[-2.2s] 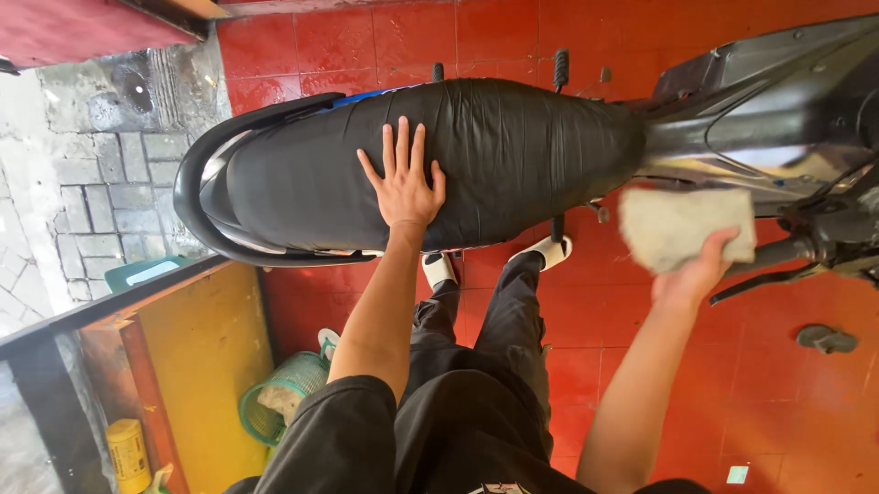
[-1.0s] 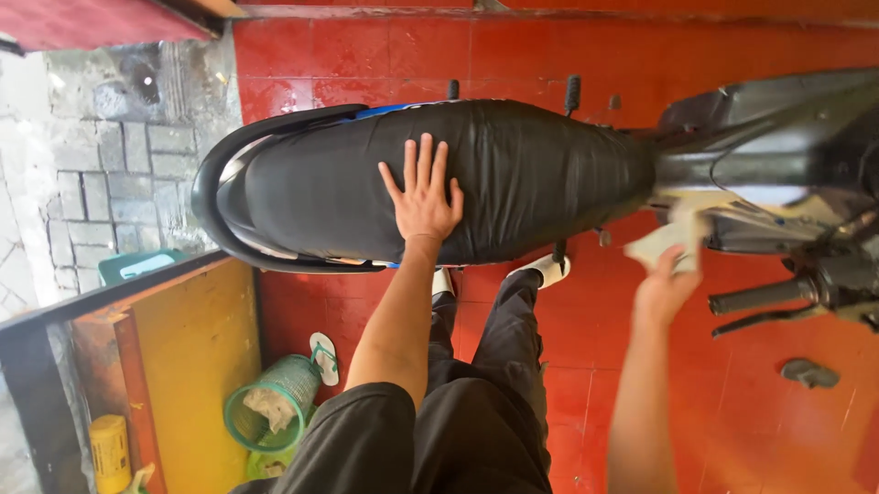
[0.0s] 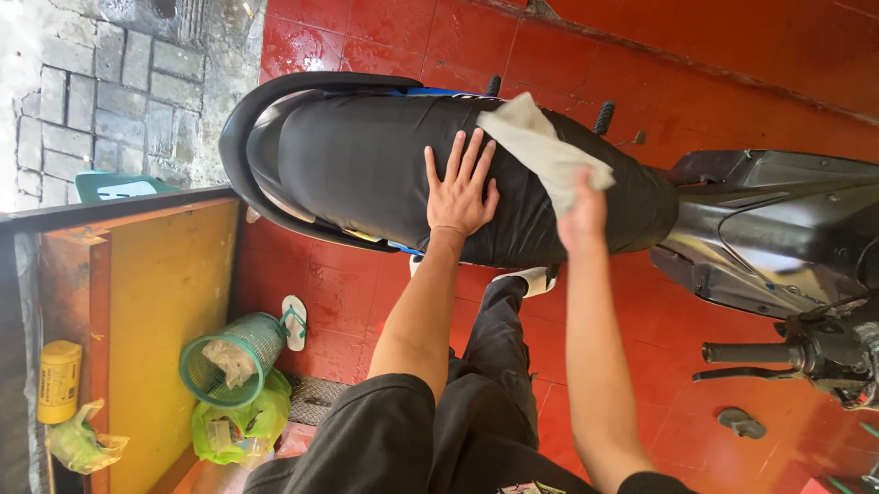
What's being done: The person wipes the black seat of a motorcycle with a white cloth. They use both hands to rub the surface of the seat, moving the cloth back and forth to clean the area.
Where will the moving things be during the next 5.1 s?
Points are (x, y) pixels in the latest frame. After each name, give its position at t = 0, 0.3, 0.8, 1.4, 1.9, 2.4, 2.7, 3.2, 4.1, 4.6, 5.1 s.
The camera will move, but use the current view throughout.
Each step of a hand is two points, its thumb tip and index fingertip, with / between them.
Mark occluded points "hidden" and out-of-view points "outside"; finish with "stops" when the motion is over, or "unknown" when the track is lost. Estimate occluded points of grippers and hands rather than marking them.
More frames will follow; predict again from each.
white cloth: (545, 151) (754, 217) (655, 214) (658, 310) (653, 209) (645, 215) (629, 213) (655, 206) (654, 206) (657, 204) (648, 200)
left hand: (491, 182)/(494, 140) (496, 179)/(495, 138) (494, 181)/(496, 139) (492, 181)/(495, 141) (488, 181)/(490, 141) (490, 184)/(495, 143) (497, 200)/(491, 152) (631, 262)/(644, 185) (612, 266)/(635, 188) (597, 264)/(635, 191) (603, 259)/(635, 186)
right hand: (576, 169)/(580, 162) (787, 223)/(785, 247) (622, 248)/(612, 253) (669, 307)/(696, 311) (585, 261)/(623, 234) (635, 225)/(713, 236) (627, 197)/(670, 218) (645, 193)/(664, 218) (667, 195)/(673, 223) (656, 190)/(680, 223) (684, 229)/(671, 235)

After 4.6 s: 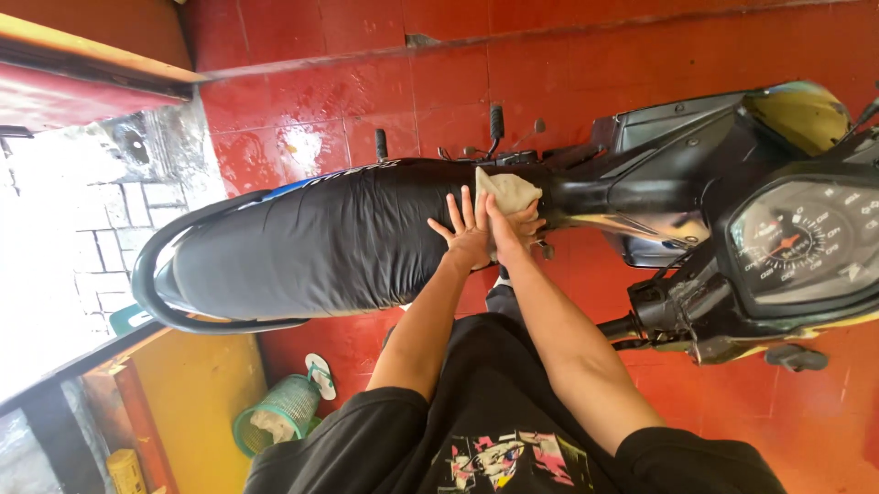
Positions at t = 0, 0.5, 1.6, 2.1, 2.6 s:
right hand: (493, 188)/(539, 201) (546, 204)/(545, 210) stops

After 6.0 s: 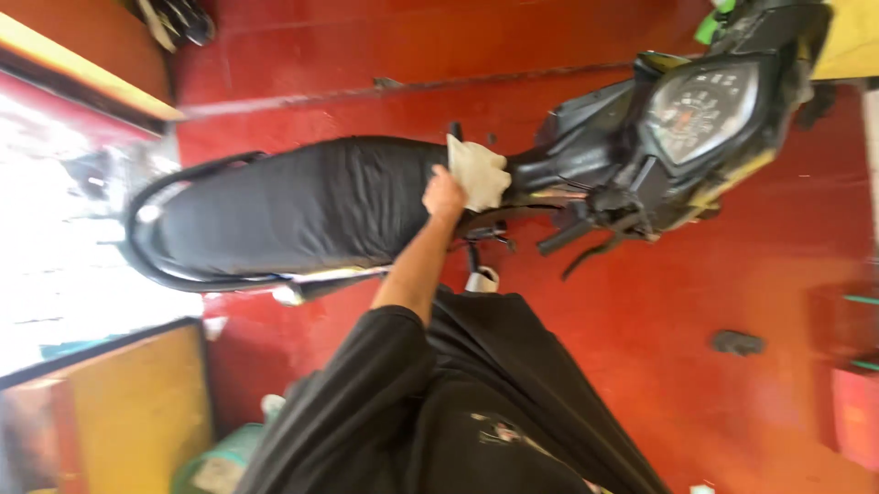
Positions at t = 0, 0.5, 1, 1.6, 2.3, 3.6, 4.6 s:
white cloth: (478, 174) (474, 172) (462, 226) (423, 312) (412, 217) (397, 206) (422, 231)
left hand: (453, 186)/(433, 171) (454, 179)/(451, 175) (450, 232)/(463, 206) (402, 305)/(416, 300) (401, 230)/(380, 185) (403, 238)/(375, 171) (395, 230)/(389, 211)

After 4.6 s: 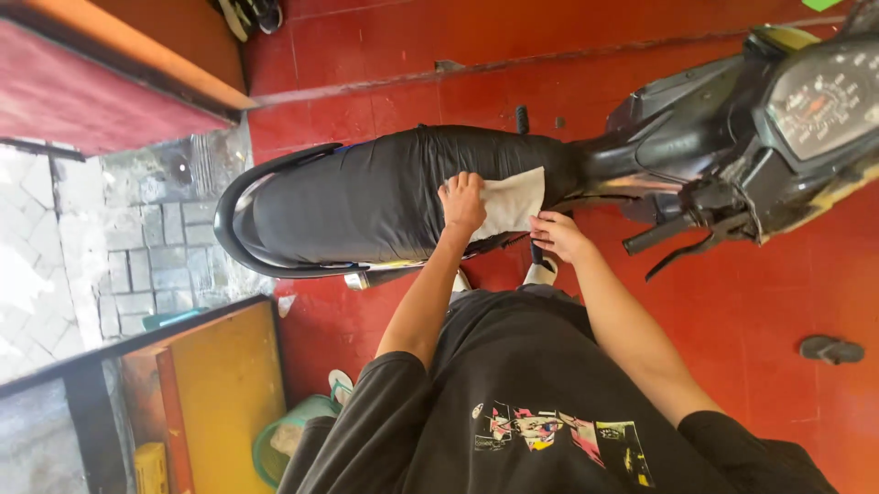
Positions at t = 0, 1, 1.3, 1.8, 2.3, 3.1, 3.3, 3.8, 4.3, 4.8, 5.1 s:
white cloth: (507, 203) (539, 236) (549, 235) (559, 137) (537, 139) (537, 154) (538, 161) (538, 163) (542, 148) (541, 139) (545, 141)
left hand: (480, 201)/(476, 180) (565, 265)/(562, 265) (511, 210)/(509, 191) (483, 222)/(469, 163) (484, 225)/(469, 166) (484, 223)/(469, 164) (484, 223)/(469, 164) (487, 224)/(472, 166) (532, 195)/(526, 126) (532, 190)/(523, 125) (531, 186)/(521, 119)
right hand: (527, 212)/(536, 209) (555, 223)/(539, 228) (580, 209)/(562, 216) (514, 180)/(548, 150) (507, 184)/(525, 139) (550, 189)/(556, 194) (543, 205)/(550, 212) (548, 140)/(584, 176) (528, 119)/(537, 158) (528, 122)/(537, 156) (540, 98)/(548, 147)

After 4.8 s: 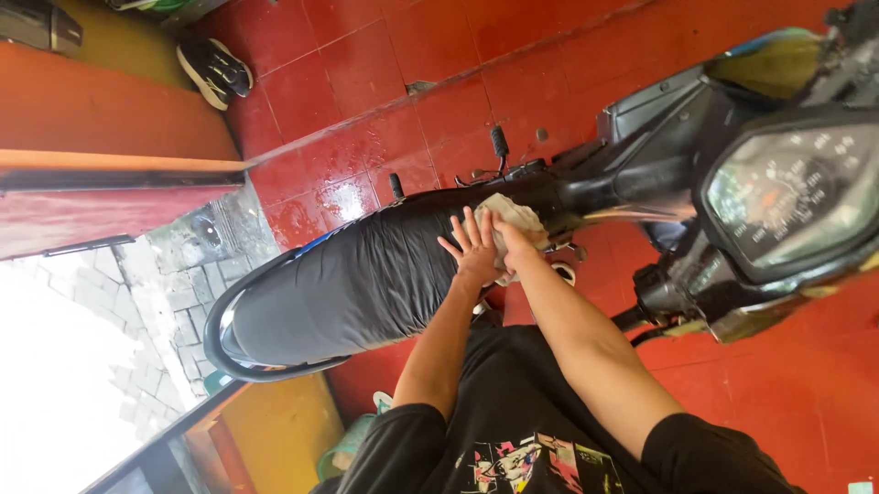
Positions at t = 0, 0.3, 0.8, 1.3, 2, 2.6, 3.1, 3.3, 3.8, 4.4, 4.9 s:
white cloth: (510, 224) (511, 234) (500, 240) (506, 247) (473, 339) (454, 278) (455, 280) (455, 279) (450, 277) stops
left hand: (507, 280)/(486, 214) (504, 280)/(482, 212) (505, 284)/(480, 239) (522, 292)/(504, 290) (437, 345)/(424, 343) (459, 319)/(455, 309) (467, 305)/(445, 294) (465, 298)/(443, 291) (461, 301)/(444, 297) (459, 305)/(446, 308) (462, 307)/(445, 314)
right hand: (490, 215)/(511, 232) (492, 207)/(518, 231) (488, 222)/(536, 242) (479, 254)/(476, 221) (504, 320)/(515, 307) (482, 325)/(481, 313) (467, 300)/(482, 302) (464, 299)/(480, 300) stops

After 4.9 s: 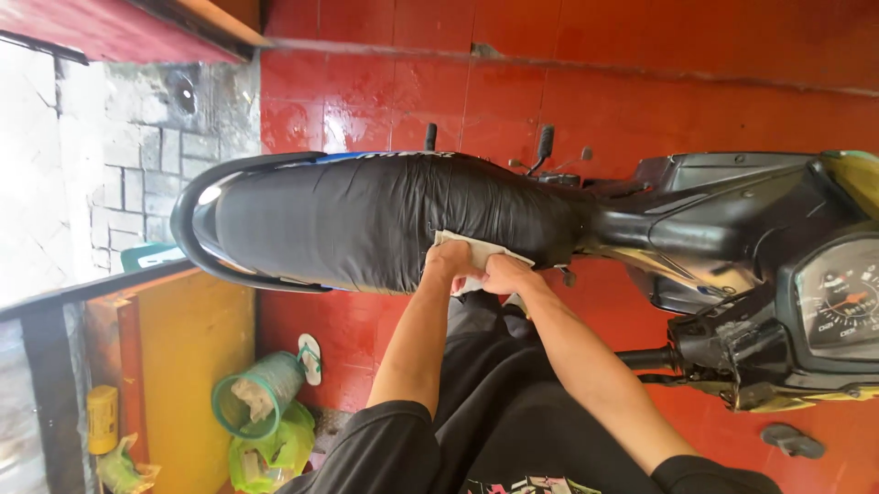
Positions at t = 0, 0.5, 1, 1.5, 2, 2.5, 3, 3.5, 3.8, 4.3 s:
white cloth: (479, 255) (483, 253) (482, 254) (480, 259) (490, 272) (444, 394) (393, 322) (389, 282) (380, 264) (384, 268)
left hand: (487, 284)/(466, 285) (490, 279)/(468, 270) (486, 278)/(468, 282) (478, 275)/(460, 278) (461, 251)/(464, 243) (442, 386)/(444, 387) (369, 310)/(370, 300) (393, 304)/(397, 240) (386, 297)/(397, 228) (388, 295)/(400, 229)
right hand: (484, 279)/(494, 284) (486, 276)/(497, 282) (485, 280)/(493, 287) (479, 288)/(484, 292) (467, 368)/(466, 379) (460, 391)/(455, 370) (432, 327)/(443, 302) (407, 308)/(408, 236) (402, 296)/(407, 220) (401, 295)/(409, 221)

